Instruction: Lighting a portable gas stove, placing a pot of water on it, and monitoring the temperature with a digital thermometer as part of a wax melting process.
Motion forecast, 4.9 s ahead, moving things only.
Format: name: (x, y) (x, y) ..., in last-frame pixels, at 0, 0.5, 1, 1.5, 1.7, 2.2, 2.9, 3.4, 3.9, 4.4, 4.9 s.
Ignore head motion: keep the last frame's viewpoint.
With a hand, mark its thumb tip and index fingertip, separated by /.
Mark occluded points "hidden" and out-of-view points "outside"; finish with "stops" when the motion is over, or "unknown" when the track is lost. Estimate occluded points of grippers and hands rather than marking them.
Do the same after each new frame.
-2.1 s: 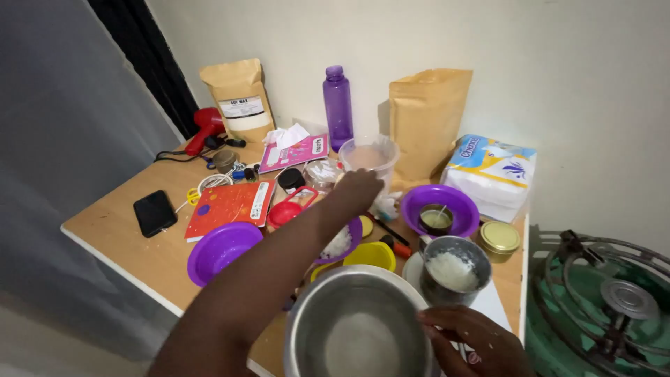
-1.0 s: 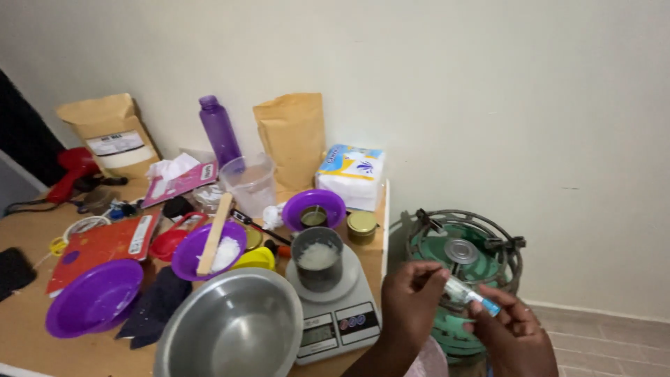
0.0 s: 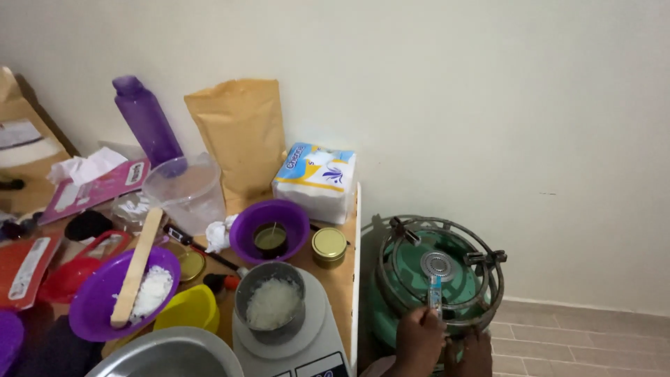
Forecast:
small blue lighter: (435, 293) (451, 308) (456, 306) (454, 307) (452, 308) (441, 296) (440, 295) (437, 295) stops
left hand: (432, 311)/(445, 320) (445, 316)/(455, 335) (449, 318)/(456, 338) (448, 315)/(451, 340) (447, 315)/(454, 337) (439, 310)/(448, 324) (437, 305)/(448, 325) stops
right hand: (452, 340)/(470, 327) (459, 324)/(461, 315) (459, 328)/(455, 329) (458, 330)/(452, 337) (458, 327)/(450, 335) (451, 326)/(462, 326) (441, 323)/(455, 329) (434, 322)/(463, 318) (436, 321)/(452, 322) (433, 321)/(461, 324) (438, 318)/(447, 315)

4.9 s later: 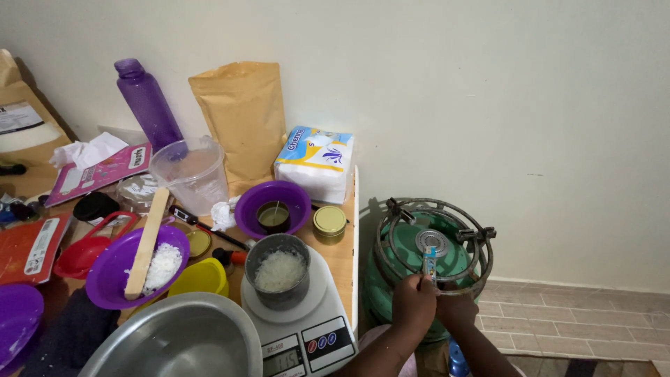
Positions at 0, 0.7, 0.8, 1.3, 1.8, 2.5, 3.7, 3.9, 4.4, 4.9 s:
small blue lighter: (429, 265) (430, 265) (431, 265) (444, 262) (470, 284) (500, 309) (433, 323) stops
left hand: (427, 275)/(439, 291) (428, 275)/(438, 292) (429, 275)/(441, 289) (439, 288)/(451, 302) (451, 298)/(463, 316) (469, 296)/(457, 290) (437, 293)/(436, 295) stops
right hand: (433, 291)/(441, 289) (437, 298)/(442, 289) (433, 297)/(444, 283) (436, 255)/(425, 273) (426, 234)/(444, 262) (525, 290)/(490, 308) (443, 297)/(443, 294) (443, 295)/(443, 293) (444, 297)/(443, 293) (441, 292)/(444, 281)

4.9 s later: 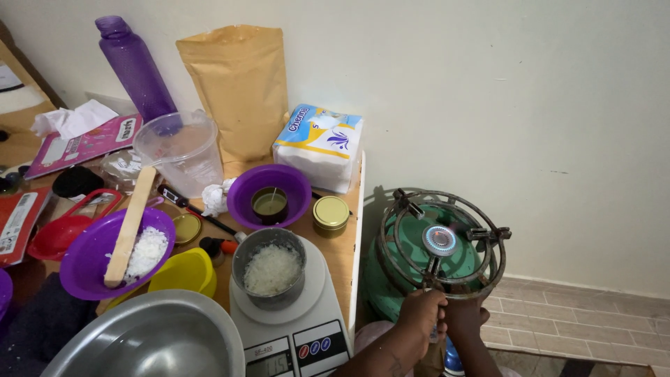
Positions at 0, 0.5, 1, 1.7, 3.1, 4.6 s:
right hand: (446, 292)/(449, 281) (445, 293)/(450, 283) (444, 295)/(454, 280) (448, 310)/(455, 300) (446, 296)/(444, 287) (446, 298)/(450, 288)

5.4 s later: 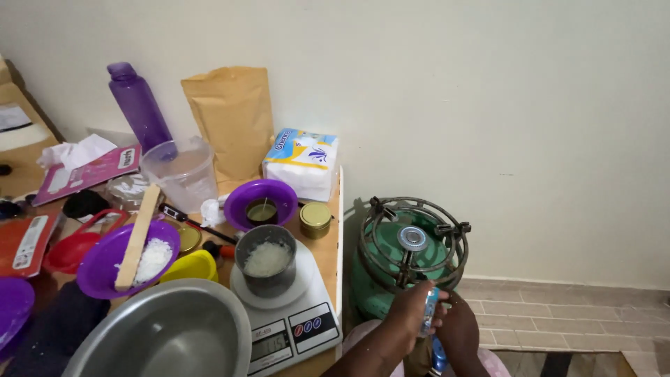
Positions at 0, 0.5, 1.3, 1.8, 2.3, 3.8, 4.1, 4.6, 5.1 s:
small blue lighter: (429, 309) (330, 307) (74, 301) (86, 307) (96, 312) stops
wide-rimmed metal pot: (162, 337) (162, 337) (162, 337) (162, 337) (172, 371) (414, 305) (450, 265) (436, 227) (421, 216)
left hand: (433, 282)/(450, 297) (397, 284)/(398, 285) (76, 313)/(89, 284) (69, 328)/(89, 319) (56, 361)/(85, 345) (329, 252)/(356, 246) (377, 215)/(397, 220) (384, 199)/(406, 194) (374, 198)/(389, 191)
right hand: (440, 307)/(435, 298) (427, 291)/(423, 316) (358, 289)/(355, 291) (268, 315)/(264, 315) (239, 310)/(230, 328) (501, 277)/(475, 268) (525, 249)/(506, 245) (491, 215)/(483, 212) (463, 201)/(458, 200)

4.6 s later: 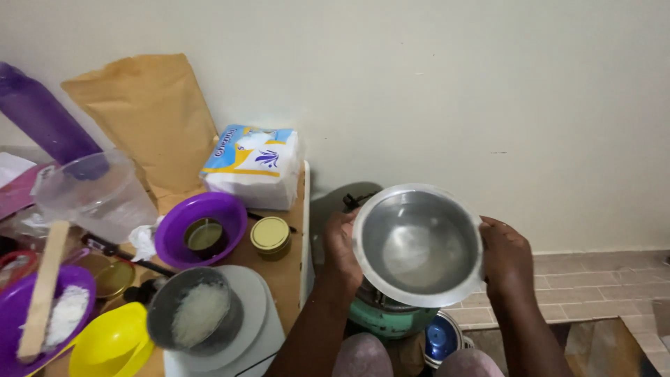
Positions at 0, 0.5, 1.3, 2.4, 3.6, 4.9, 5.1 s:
wide-rimmed metal pot: (418, 245) (400, 228) (393, 212) stops
left hand: (351, 214)/(379, 202) (342, 208)/(361, 197) (328, 202)/(351, 184) (346, 203)/(351, 192) (365, 272)/(376, 274) (374, 264)/(379, 279) (376, 263)/(373, 261)
right hand: (485, 226)/(475, 219) (450, 206)/(444, 202) (434, 187)/(423, 185) (435, 184)/(425, 184) (404, 281)/(388, 290) (448, 330)/(445, 333) (435, 310)/(433, 305)

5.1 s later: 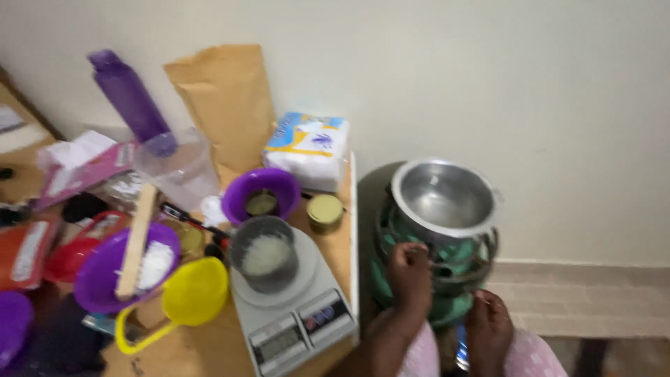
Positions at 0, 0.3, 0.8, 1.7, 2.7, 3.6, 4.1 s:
wide-rimmed metal pot: (445, 199) (445, 199) (448, 204) (448, 183) stops
left hand: (422, 250)/(419, 248) (421, 246)/(420, 244) (408, 234)/(402, 228) (433, 242)/(437, 242) (167, 209)/(173, 200) (168, 216)/(169, 210) (156, 201)/(156, 211)
right hand: (479, 298)/(476, 294) (508, 260)/(498, 261) (501, 217)/(503, 211) (395, 221)/(395, 221) (224, 212)/(233, 208) (189, 220)/(188, 227) (198, 217)/(211, 220)

